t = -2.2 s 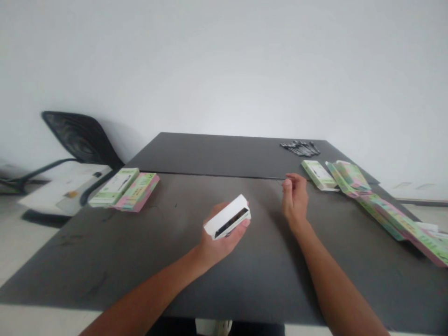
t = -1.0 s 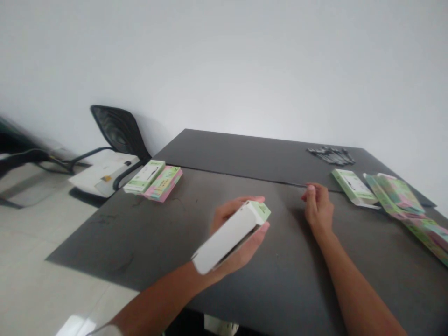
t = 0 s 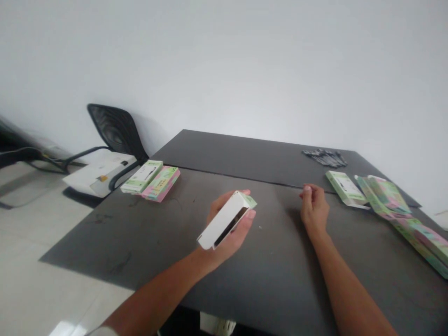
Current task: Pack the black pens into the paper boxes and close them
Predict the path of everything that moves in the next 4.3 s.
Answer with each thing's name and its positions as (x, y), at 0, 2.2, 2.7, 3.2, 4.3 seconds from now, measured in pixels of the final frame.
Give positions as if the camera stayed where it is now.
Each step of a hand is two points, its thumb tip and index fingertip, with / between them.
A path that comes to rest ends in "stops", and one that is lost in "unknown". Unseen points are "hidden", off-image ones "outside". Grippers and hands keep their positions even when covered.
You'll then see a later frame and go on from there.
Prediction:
white and green paper pen box: (227, 220) (251, 218) (252, 206) (261, 218) (272, 232)
black pen: hidden (300, 156) (333, 186) (306, 209) (311, 223)
left hand: (253, 211)/(243, 193) (254, 212)/(250, 200) (260, 214)/(257, 202) (272, 227)/(267, 213) (284, 249)/(278, 227)
right hand: (308, 188)/(305, 186) (301, 158)/(299, 158) (316, 192)/(313, 186) (282, 218)/(281, 215) (291, 222)/(319, 198)

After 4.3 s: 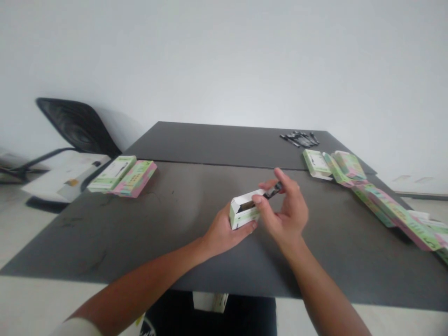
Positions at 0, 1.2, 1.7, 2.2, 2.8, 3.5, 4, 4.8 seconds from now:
white and green paper pen box: (246, 210) (248, 210) (250, 214) (246, 212) (245, 214) (205, 197) (172, 207) hidden
black pen: (270, 193) (263, 195) (265, 203) (249, 207) hidden hidden hidden hidden
left hand: (256, 223)/(251, 205) (256, 226)/(253, 204) (257, 231)/(254, 208) (255, 228)/(251, 212) (253, 226)/(249, 206) (225, 199)/(218, 182) (202, 193)/(198, 173) unknown
right hand: (254, 195)/(273, 169) (269, 196)/(263, 186) (267, 196)/(272, 194) (252, 205)/(259, 210) (326, 195)/(288, 188) (293, 169)/(281, 174) (296, 170)/(287, 171) (281, 142)/(287, 137)

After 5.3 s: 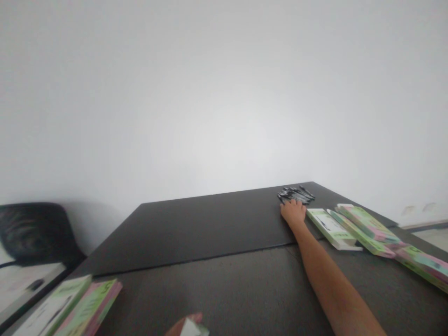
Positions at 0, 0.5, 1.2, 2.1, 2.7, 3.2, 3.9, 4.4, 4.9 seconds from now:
black pen: (283, 201) (275, 206) (303, 331) outside outside outside outside outside hidden
right hand: (281, 207)/(286, 202) (273, 215)/(277, 209) outside outside outside outside outside outside unknown

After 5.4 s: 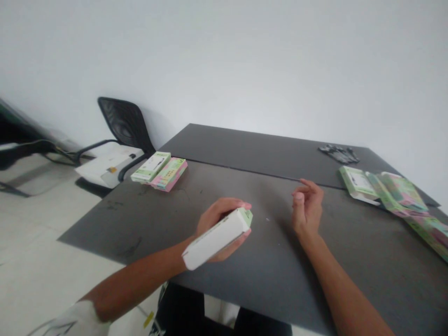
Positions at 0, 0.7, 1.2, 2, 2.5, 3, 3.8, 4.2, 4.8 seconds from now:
white and green paper pen box: (218, 238) (210, 234) (220, 215) (244, 220) (258, 234) (256, 232) (257, 227) (251, 223) (247, 223)
left hand: (247, 221)/(244, 202) (243, 225)/(239, 201) (244, 226)/(244, 205) (255, 235)/(254, 216) (255, 258)/(258, 238) (259, 258)/(261, 244) (254, 249)/(253, 223) (250, 237)/(244, 213) (248, 235)/(243, 211)
right hand: (297, 193)/(301, 179) (300, 185)/(303, 177) (298, 183)/(298, 179) (252, 229)/(261, 212) (259, 240)/(259, 209) (258, 229)/(257, 213) (258, 238)/(264, 203) (258, 226)/(268, 215) (255, 225)/(257, 214)

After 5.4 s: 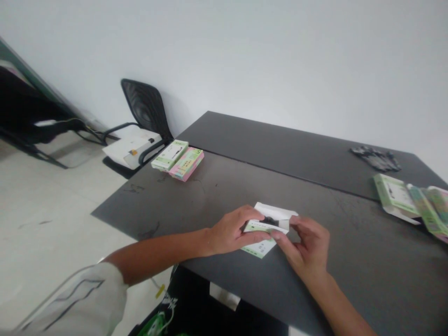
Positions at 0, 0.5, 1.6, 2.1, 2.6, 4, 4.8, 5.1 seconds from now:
left hand: (266, 241)/(263, 220) (268, 239)/(262, 219) (271, 243)/(263, 215) (274, 244)/(266, 215) (271, 244)/(259, 208) (271, 248)/(261, 210) (268, 248)/(264, 224) (267, 248)/(260, 219)
right hand: (273, 232)/(286, 218) (275, 227)/(271, 213) (280, 215)/(275, 206) (279, 214)/(273, 206) (274, 221)/(269, 209) (271, 233)/(267, 211) (270, 232)/(273, 209) (278, 229)/(276, 208)

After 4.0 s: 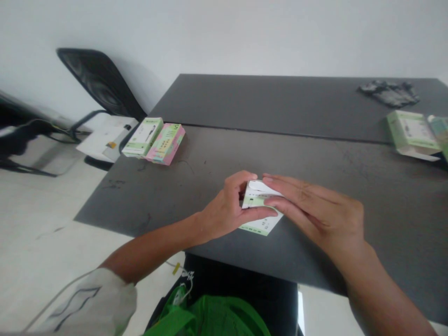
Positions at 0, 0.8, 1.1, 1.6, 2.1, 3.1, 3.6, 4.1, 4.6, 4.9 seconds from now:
left hand: (274, 220)/(256, 180) (271, 220)/(263, 196) (269, 221)/(256, 192) (272, 220)/(257, 179) (274, 225)/(266, 197) (274, 224)/(258, 189) (275, 224)/(259, 185) (276, 227)/(256, 180) (274, 234)/(270, 229) (267, 234)/(272, 226)
right hand: (272, 204)/(263, 181) (271, 204)/(271, 177) (280, 198)/(275, 175) (281, 197)/(270, 184) (266, 209)/(267, 194) (269, 208)/(261, 188) (275, 196)/(263, 188) (275, 201)/(260, 189) (269, 222)/(255, 204) (274, 222)/(256, 208)

